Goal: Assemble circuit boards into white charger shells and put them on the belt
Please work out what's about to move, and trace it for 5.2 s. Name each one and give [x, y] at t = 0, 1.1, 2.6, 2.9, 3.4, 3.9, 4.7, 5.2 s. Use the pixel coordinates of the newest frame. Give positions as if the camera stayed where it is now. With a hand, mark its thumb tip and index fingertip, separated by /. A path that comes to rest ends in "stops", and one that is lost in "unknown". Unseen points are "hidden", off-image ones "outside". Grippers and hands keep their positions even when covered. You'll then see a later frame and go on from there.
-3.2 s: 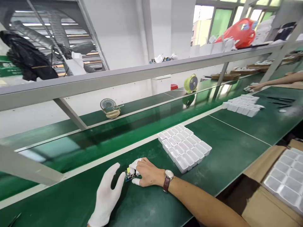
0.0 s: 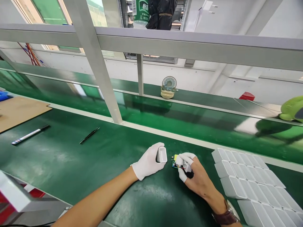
white charger shell: [162, 154] [161, 165] [162, 166] [165, 168] [161, 161] [164, 165] [166, 164] [167, 160]
circuit board with plug cap: [178, 162] [170, 166] [170, 166] [171, 169] [168, 162] [163, 154] [164, 158] [168, 154]
left hand: [163, 160]/[164, 146] [164, 169]/[168, 163] [164, 170]/[169, 158] [169, 173]/[175, 164] [171, 167]/[170, 159] [164, 156]/[168, 154] [169, 169]/[171, 154] [159, 151]/[162, 141]
right hand: [182, 168]/[179, 156] [177, 176]/[177, 163] [177, 176]/[176, 163] [173, 177]/[174, 163] [174, 172]/[175, 158] [173, 172]/[170, 162] [171, 173]/[166, 164] [172, 171]/[168, 163]

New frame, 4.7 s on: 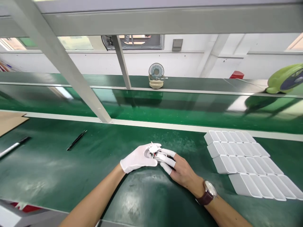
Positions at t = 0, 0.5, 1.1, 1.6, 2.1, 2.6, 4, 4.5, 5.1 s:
white charger shell: [160, 156] [157, 155] [154, 160] [155, 160] [161, 155] [161, 155] [161, 162] [161, 152] [157, 139]
black tweezers: [77, 140] [77, 140] [77, 140] [77, 140] [77, 140] [77, 140] [115, 147] [168, 145] [155, 159]
left hand: [159, 162]/[162, 146] [148, 146]/[151, 135] [153, 149]/[156, 144] [153, 148]/[156, 142] [164, 165]/[162, 145] [164, 165]/[161, 145] [101, 150]/[103, 153] [158, 153]/[151, 140] [164, 141]/[158, 130]
right hand: [164, 165]/[158, 157] [164, 162]/[157, 157] [159, 165]/[154, 155] [160, 164]/[155, 155] [166, 151]/[158, 152] [165, 151]/[157, 153] [164, 174]/[160, 168] [179, 154]/[175, 147] [171, 163]/[165, 156]

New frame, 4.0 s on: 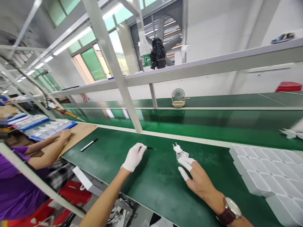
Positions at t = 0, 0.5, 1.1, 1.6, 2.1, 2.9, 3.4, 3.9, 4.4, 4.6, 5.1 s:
white charger shell: [183, 158] [182, 153] [177, 143] [172, 148] [176, 156] [178, 159] [177, 157] [176, 157] [177, 159] [178, 159] [176, 161]
black tweezers: [148, 148] [192, 151] [181, 160] [193, 163] [199, 165] [195, 167] [201, 162] [198, 165] [195, 166] [194, 167] [191, 172]
left hand: [142, 145]/[142, 148] [181, 153]/[175, 142] [186, 145]/[182, 137] [173, 139]/[176, 141] [174, 144]/[179, 148] [178, 146]/[181, 152] [176, 144]/[181, 151] [176, 144]/[180, 149] [179, 147]/[180, 153] [179, 147]/[180, 155] [174, 149]/[178, 157]
right hand: [185, 169]/[182, 160] [199, 155]/[195, 149] [191, 160]/[186, 154] [195, 159]/[189, 150] [190, 163]/[188, 154] [189, 166]/[186, 156] [195, 161]/[194, 155] [191, 163]/[190, 156] [188, 166]/[186, 159] [188, 166]/[186, 159] [185, 170]/[181, 162]

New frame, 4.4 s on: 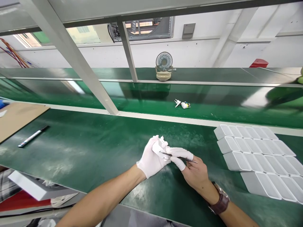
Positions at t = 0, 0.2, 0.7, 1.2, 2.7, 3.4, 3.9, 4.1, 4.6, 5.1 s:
white charger shell: [158, 149] [159, 149] [157, 151] [156, 146] [159, 138] [161, 139] [157, 136] [162, 138] [155, 144] [158, 148]
black tweezers: [179, 158] [178, 158] [175, 165] [175, 159] hidden hidden hidden [178, 142] [185, 156] [180, 157]
circuit board with plug cap: [184, 105] [184, 105] [184, 105] [184, 105] [171, 100] [198, 139] stops
left hand: [161, 136]/[162, 145] [161, 137]/[162, 147] [155, 139]/[160, 149] [155, 135]/[158, 141] [174, 104]/[173, 101] [169, 132]/[177, 116] [173, 146]/[168, 130] [173, 142]/[168, 131] [152, 132]/[156, 137] [160, 136]/[162, 140]
right hand: [173, 160]/[171, 154] [172, 161]/[170, 154] [168, 166]/[165, 161] [170, 159]/[168, 154] [167, 146]/[166, 141] [169, 146]/[168, 143] [175, 147]/[170, 142] [178, 144]/[173, 136] [177, 156]/[176, 148] [173, 160]/[173, 153]

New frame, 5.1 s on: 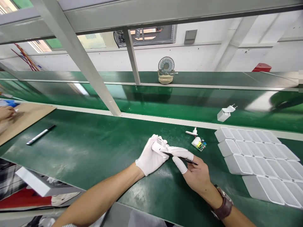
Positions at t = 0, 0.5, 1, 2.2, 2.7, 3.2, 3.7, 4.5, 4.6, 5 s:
white charger shell: [159, 149] [159, 150] [159, 154] [150, 141] [151, 142] [157, 148] [157, 149] [158, 157] [158, 158] [157, 151]
black tweezers: [180, 158] [180, 158] [176, 166] [177, 162] [177, 163] [179, 163] [178, 162] [178, 166] [178, 165] [175, 163]
left hand: [161, 137]/[163, 140] [163, 139]/[163, 143] [163, 148]/[158, 147] [143, 128]/[151, 136] [146, 129]/[154, 136] [155, 133]/[160, 138] [157, 134]/[162, 140] [161, 149]/[158, 146] [161, 149]/[158, 146] [160, 142]/[159, 141]
right hand: [173, 160]/[173, 153] [173, 162]/[172, 153] [169, 170]/[166, 161] [172, 164]/[170, 157] [171, 166]/[170, 157] [173, 163]/[171, 157] [172, 164]/[170, 156] [169, 169]/[165, 162] [169, 168]/[165, 160] [168, 165]/[164, 157]

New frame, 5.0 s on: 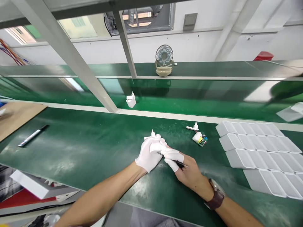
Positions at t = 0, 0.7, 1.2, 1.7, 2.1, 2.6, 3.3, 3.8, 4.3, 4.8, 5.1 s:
white charger shell: [157, 148] [147, 140] [148, 138] [154, 142] [158, 145] [155, 144] [157, 145] [156, 141] [154, 138] [153, 135] [152, 137]
black tweezers: [176, 162] [180, 158] [180, 158] [185, 161] [184, 159] [183, 164] [184, 163] [182, 158] [186, 154] [182, 156] [182, 155]
left hand: [159, 140]/[158, 139] [139, 127]/[151, 133] [138, 127]/[147, 134] [150, 129]/[156, 136] [157, 135]/[161, 135] [152, 130]/[161, 134] [154, 130]/[161, 135] unknown
right hand: [169, 163]/[165, 156] [174, 161]/[172, 153] [173, 162]/[172, 153] [174, 160]/[174, 153] [175, 160]/[176, 153] [174, 164]/[174, 159] [173, 162]/[171, 156] [173, 157]/[168, 153] [177, 156]/[178, 148] [175, 158]/[175, 150] [175, 156]/[175, 150]

